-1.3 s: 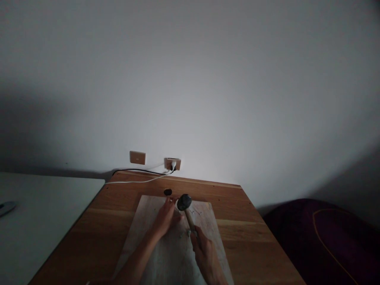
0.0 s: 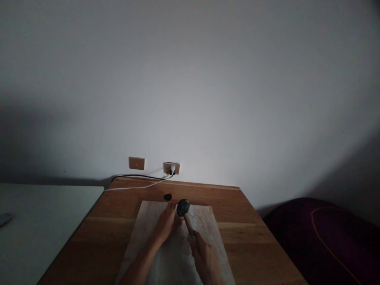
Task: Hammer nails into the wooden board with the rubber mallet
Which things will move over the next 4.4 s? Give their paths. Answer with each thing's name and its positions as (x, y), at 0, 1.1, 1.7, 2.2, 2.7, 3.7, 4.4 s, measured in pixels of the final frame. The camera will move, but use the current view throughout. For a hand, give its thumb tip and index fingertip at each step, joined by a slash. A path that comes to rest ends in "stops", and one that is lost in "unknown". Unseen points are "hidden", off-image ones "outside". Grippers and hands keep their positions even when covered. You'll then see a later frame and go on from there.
rubber mallet with wooden handle: (187, 219) (213, 241) (213, 240) (213, 241) (214, 241) (194, 221) (179, 220)
small metal nail: hidden (194, 228) (175, 212) (174, 210) (174, 212) (174, 211) (169, 209)
left hand: (180, 220)/(181, 203) (189, 233)/(195, 234) (171, 217)/(177, 214) (174, 212)/(175, 213) (174, 214)/(174, 215) (173, 215)/(175, 213) (172, 220)/(175, 203)
right hand: (190, 236)/(188, 233) (218, 266)/(214, 260) (220, 266)/(214, 260) (222, 267)/(214, 260) (220, 266)/(214, 260) (199, 240)/(196, 238) (182, 236)/(182, 233)

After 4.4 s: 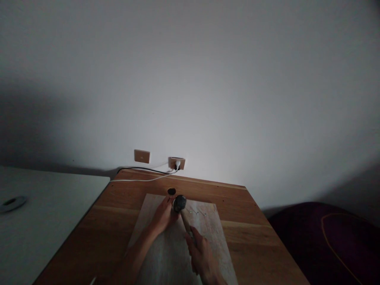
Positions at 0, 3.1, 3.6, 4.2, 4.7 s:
rubber mallet with wooden handle: (183, 215) hidden (207, 235) (205, 233) (190, 215)
left hand: (176, 214)/(179, 198) (170, 210)/(173, 208) stops

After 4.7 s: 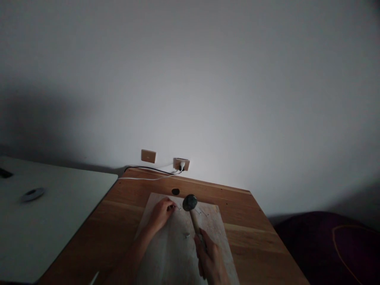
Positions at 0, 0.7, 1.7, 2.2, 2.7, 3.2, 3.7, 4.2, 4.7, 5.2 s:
rubber mallet with wooden handle: (193, 215) (181, 214) (183, 213) (185, 211) (186, 214) (227, 245) (235, 251) (220, 241) stops
small metal nail: hidden hidden hidden hidden hidden hidden (183, 222) (169, 201) stops
left hand: (174, 208)/(176, 209) (174, 213)/(175, 199) (175, 213)/(176, 200) (173, 209)/(175, 209) (177, 213)/(176, 198) (184, 225)/(190, 223) (176, 229)/(186, 226) (165, 207)/(171, 202) (165, 208)/(172, 205) (168, 207)/(173, 203)
right hand: (195, 232)/(194, 230) (183, 227)/(183, 226) (184, 228)/(184, 226) (185, 227)/(185, 225) (188, 230)/(187, 228) (228, 262)/(219, 255) (238, 260)/(224, 256) (217, 267)/(218, 258) stops

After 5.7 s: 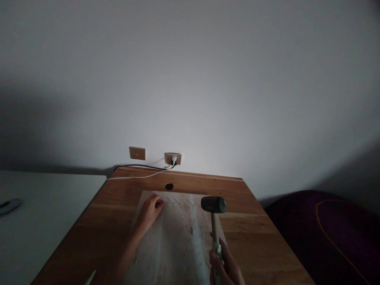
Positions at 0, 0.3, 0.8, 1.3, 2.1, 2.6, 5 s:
rubber mallet with wooden handle: (214, 221) (177, 208) (169, 206) (168, 207) (167, 209) (194, 219) hidden
left hand: (163, 203)/(162, 205) (162, 206)/(164, 197) (163, 204)/(162, 198) unknown
right hand: (211, 252)/(212, 237) (178, 229)/(179, 219) (169, 226)/(171, 216) (171, 228)/(171, 217) (170, 229)/(169, 218) (196, 245)/(194, 231) unknown

